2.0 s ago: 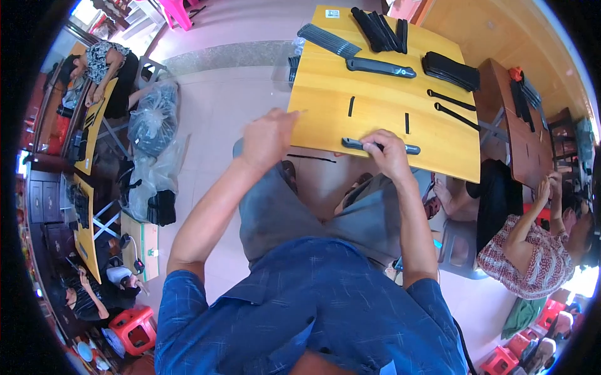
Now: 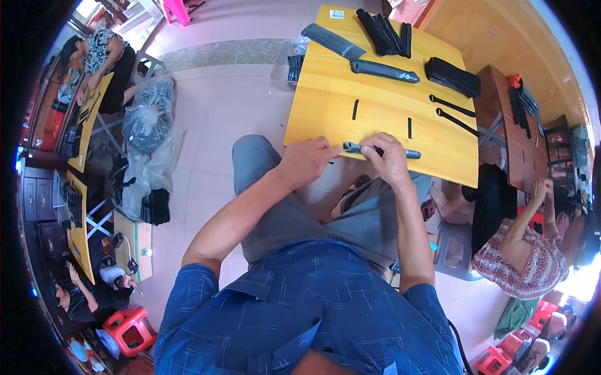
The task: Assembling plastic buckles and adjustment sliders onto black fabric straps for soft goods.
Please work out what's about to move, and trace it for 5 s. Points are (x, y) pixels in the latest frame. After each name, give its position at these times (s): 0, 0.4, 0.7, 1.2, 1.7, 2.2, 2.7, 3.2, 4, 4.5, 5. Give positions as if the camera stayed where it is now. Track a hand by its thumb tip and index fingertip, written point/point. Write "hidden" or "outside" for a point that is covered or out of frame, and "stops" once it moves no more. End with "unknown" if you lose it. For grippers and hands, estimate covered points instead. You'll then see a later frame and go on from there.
stack of black logo straps: (381, 151) (382, 151) (382, 151) (381, 151) (382, 150) (381, 153) (380, 157) (351, 150) (366, 193) (368, 189) (353, 190)
left hand: (328, 158)/(341, 151) (329, 157)/(341, 151) (329, 157)/(341, 149) (327, 156)/(340, 149) (328, 151)/(340, 148) (327, 151)/(337, 147) (333, 143)/(339, 142) (335, 157)/(330, 154) (345, 156)/(344, 160) (346, 156)/(345, 161) (335, 158)/(337, 166)
right hand: (365, 149)/(366, 148) (364, 150)/(365, 147) (365, 149)/(366, 147) (365, 149)/(366, 147) (363, 151)/(364, 146) (353, 150)/(353, 144) (351, 150)/(353, 146) (349, 150)/(352, 149) (351, 159)/(352, 158) (352, 156)/(353, 156) (341, 158)/(340, 156)

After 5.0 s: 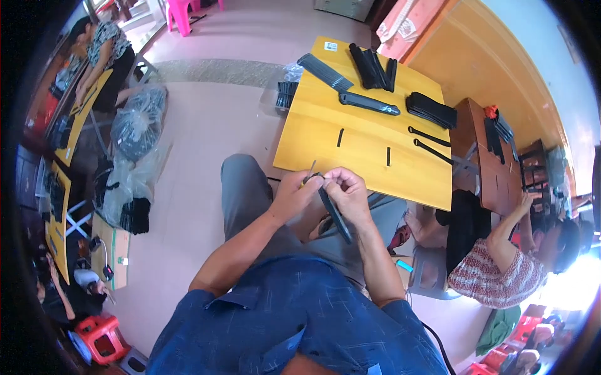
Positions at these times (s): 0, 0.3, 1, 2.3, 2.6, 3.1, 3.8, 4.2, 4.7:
yellow-handled screwdriver: (308, 176) (305, 181) (266, 177) hidden (284, 156) (295, 155) hidden hidden hidden
stack of black logo straps: (334, 211) (324, 222) (325, 177) (305, 175) (327, 171) (338, 172) stops
black strap with buckle: hidden hidden (397, 170) (430, 169) stops
left hand: (319, 181)/(321, 188) (318, 186)/(316, 196) (281, 170)/(281, 182) (263, 152)/(267, 164) (297, 148)/(297, 162) (298, 161)/(298, 169) (295, 187)/(301, 172) (298, 185)/(304, 174) (299, 183)/(303, 175)
right hand: (325, 181)/(325, 179) (318, 199)/(327, 193) (420, 165)/(415, 169) (420, 173)/(433, 168) (377, 163)/(384, 152) (321, 168)/(320, 159) (321, 169)/(319, 165) stops

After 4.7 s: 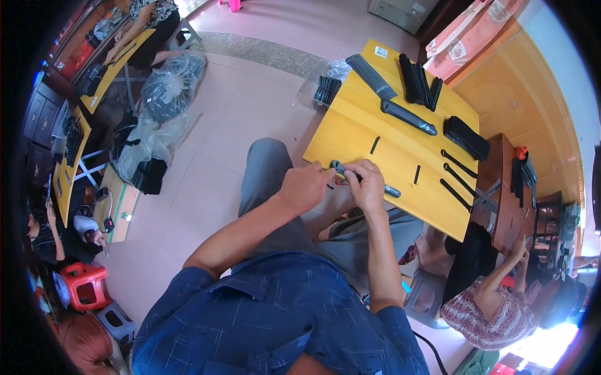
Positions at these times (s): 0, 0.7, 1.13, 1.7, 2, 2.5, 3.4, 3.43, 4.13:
yellow-handled screwdriver: hidden hidden (322, 167) (322, 168) (322, 169) (322, 170) (312, 209) (311, 208) (270, 185)
stack of black logo straps: (364, 179) (365, 180) (365, 180) (364, 181) (364, 180) (357, 187) (366, 202) (365, 202) (318, 186)
black strap with buckle: hidden hidden hidden hidden hidden hidden (434, 196) (435, 199) (441, 212)
left hand: (325, 181)/(331, 173) (322, 174)/(331, 161) (315, 172)/(329, 163) (315, 172)/(329, 165) (317, 169)/(330, 164) (335, 177)/(323, 181) (337, 207)/(328, 215) (333, 207)/(323, 217) (284, 178)/(278, 195)
right hand: (348, 173)/(348, 168) (344, 175)/(346, 171) (344, 175)/(346, 171) (337, 172)/(342, 167) (338, 167)/(341, 166) (335, 175)/(337, 176) (455, 191)/(450, 186) (461, 196)/(457, 191) (450, 211)/(472, 218)

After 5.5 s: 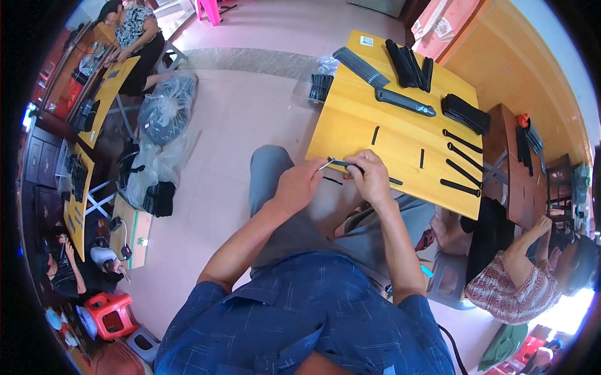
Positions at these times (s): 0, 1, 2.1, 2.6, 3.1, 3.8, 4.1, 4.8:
yellow-handled screwdriver: (320, 168) hidden hidden hidden (298, 155) hidden hidden (327, 172)
left hand: (320, 172)/(323, 162) (325, 177)/(330, 169) (325, 175)/(329, 161) (322, 174)/(329, 160) (296, 159)/(303, 145) (321, 179)/(330, 169) stops

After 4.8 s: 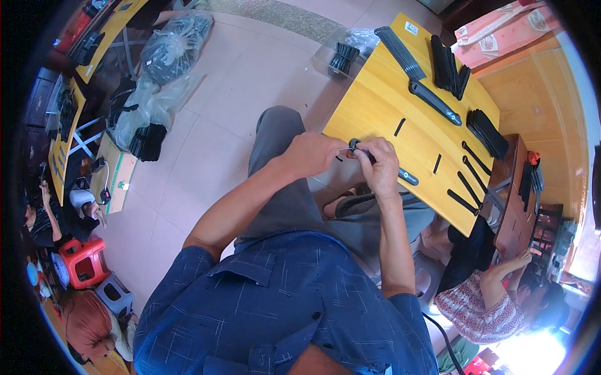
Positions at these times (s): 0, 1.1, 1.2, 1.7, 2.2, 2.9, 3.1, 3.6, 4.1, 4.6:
yellow-handled screwdriver: (340, 150) (347, 158) (346, 162) (358, 165) (341, 178) (312, 109) (359, 77) (365, 70) (383, 78) (401, 87)
stack of black logo straps: (383, 163) (360, 180) (357, 187) (362, 217) (373, 184) (375, 103) (403, 102) (398, 97) (404, 100) (405, 99)
black strap with buckle: hidden hidden hidden hidden (392, 173) (453, 227) (453, 234) (452, 235) (456, 239) (457, 242)
left hand: (335, 152)/(341, 146) (363, 165)/(351, 167) (363, 168)/(351, 172) (368, 173)/(358, 189) (360, 175)/(350, 191) (323, 75)/(322, 95) (369, 73)/(366, 89) (373, 74)/(362, 84) (381, 83)/(379, 81) (400, 90)/(398, 86)
right hand: (358, 153)/(361, 148) (363, 159)/(359, 162) (364, 160)/(357, 163) (366, 181)/(369, 180) (406, 169)/(396, 176) (482, 239)/(478, 233) (480, 243)/(479, 234) (478, 242)/(475, 232) (486, 245)/(483, 231) (490, 249)/(482, 237)

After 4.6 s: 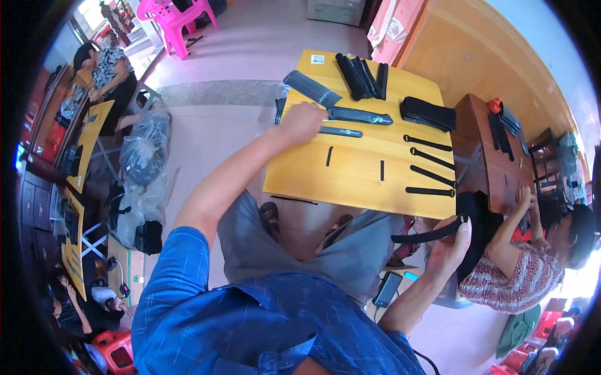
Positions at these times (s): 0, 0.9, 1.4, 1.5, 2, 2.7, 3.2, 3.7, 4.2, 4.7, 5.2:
black strap with buckle: (428, 235) (406, 237) (401, 237) (399, 230) (348, 223) (352, 243) (333, 214) (352, 175) (356, 161) stops
right hand: (468, 225)/(456, 217) (453, 219)/(446, 200) (446, 217)/(437, 200) (442, 209)/(430, 194) (365, 207)/(360, 218) (361, 244)/(347, 239) (335, 218)/(337, 214) (384, 185)/(385, 187) (391, 166)/(389, 167) (393, 169)/(394, 170) (393, 167)/(394, 169)

